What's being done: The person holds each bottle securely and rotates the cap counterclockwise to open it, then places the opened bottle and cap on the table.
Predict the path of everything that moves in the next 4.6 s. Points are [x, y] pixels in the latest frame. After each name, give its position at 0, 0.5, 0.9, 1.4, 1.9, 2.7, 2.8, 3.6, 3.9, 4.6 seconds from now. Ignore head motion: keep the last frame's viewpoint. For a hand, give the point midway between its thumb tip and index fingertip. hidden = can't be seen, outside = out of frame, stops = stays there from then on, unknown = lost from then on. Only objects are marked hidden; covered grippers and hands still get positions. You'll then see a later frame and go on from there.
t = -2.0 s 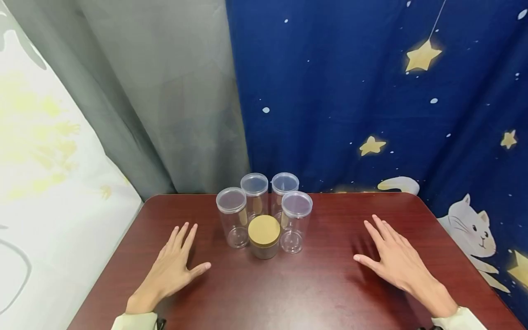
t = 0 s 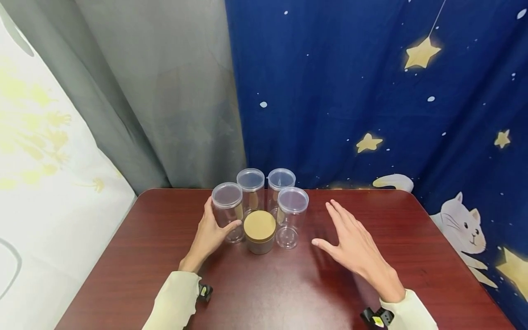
clear plastic jar: [230, 215] [231, 215] [226, 217] [223, 215] [234, 212] [249, 223] [251, 224] [254, 232] [258, 234] [258, 237]
clear plastic screw lid: [227, 194] [227, 194] [223, 194] [223, 189] [240, 189] [258, 204] [262, 207] [266, 220] [269, 223] [268, 226]
left hand: [220, 208] [223, 208] [218, 209] [217, 206] [230, 206] [245, 219] [247, 221] [250, 233] [252, 235] [256, 237]
right hand: [316, 222] [311, 220] [308, 221] [309, 220] [300, 215] [285, 212] [283, 213] [268, 220] [264, 223] [261, 226]

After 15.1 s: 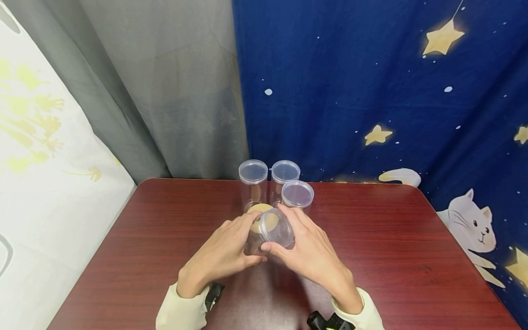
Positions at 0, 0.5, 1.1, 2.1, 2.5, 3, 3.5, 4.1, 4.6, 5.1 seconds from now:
clear plastic jar: [262, 235] [262, 235] [261, 235] [260, 235] [260, 235] [259, 235] [259, 235] [258, 233] [255, 231] [251, 228]
clear plastic screw lid: [276, 227] [278, 228] [277, 228] [277, 228] [277, 228] [277, 227] [278, 227] [280, 225] [282, 223] [287, 220]
left hand: [260, 237] [261, 237] [263, 237] [261, 238] [260, 238] [260, 237] [260, 237] [259, 236] [257, 232] [249, 230]
right hand: [264, 226] [264, 225] [264, 226] [264, 227] [264, 227] [264, 226] [265, 226] [267, 225] [269, 223] [275, 219]

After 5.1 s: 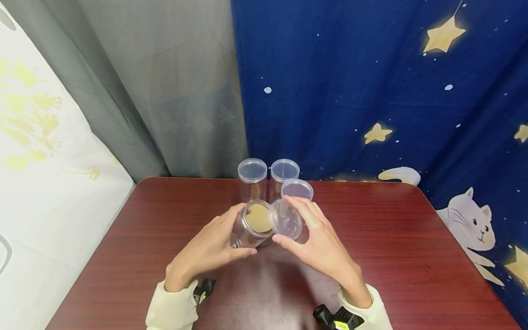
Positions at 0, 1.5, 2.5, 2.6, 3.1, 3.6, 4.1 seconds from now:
clear plastic jar: [250, 227] [238, 224] [230, 219] [229, 219] [226, 216] [221, 213] [218, 211]
clear plastic screw lid: [286, 219] [303, 209] [317, 203] [317, 202] [320, 201] stops
left hand: [248, 229] [238, 221] [231, 213] [229, 212] [225, 209] [219, 205] [214, 203]
right hand: [275, 219] [294, 205] [308, 199] [309, 199] [312, 197] stops

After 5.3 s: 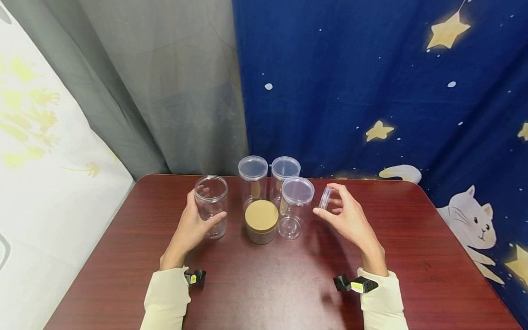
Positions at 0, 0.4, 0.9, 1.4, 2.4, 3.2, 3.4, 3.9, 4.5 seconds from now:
clear plastic screw lid: [325, 198] [326, 199] [325, 200] [325, 201] [323, 205] [320, 209] [320, 210] [318, 214] [319, 216]
left hand: [207, 200] [203, 199] [195, 197] [180, 189] [242, 204] [250, 214] [252, 216] stops
right hand: [317, 198] [317, 200] [317, 201] [319, 203] [319, 206] [317, 210] [316, 209] [313, 211] [316, 215]

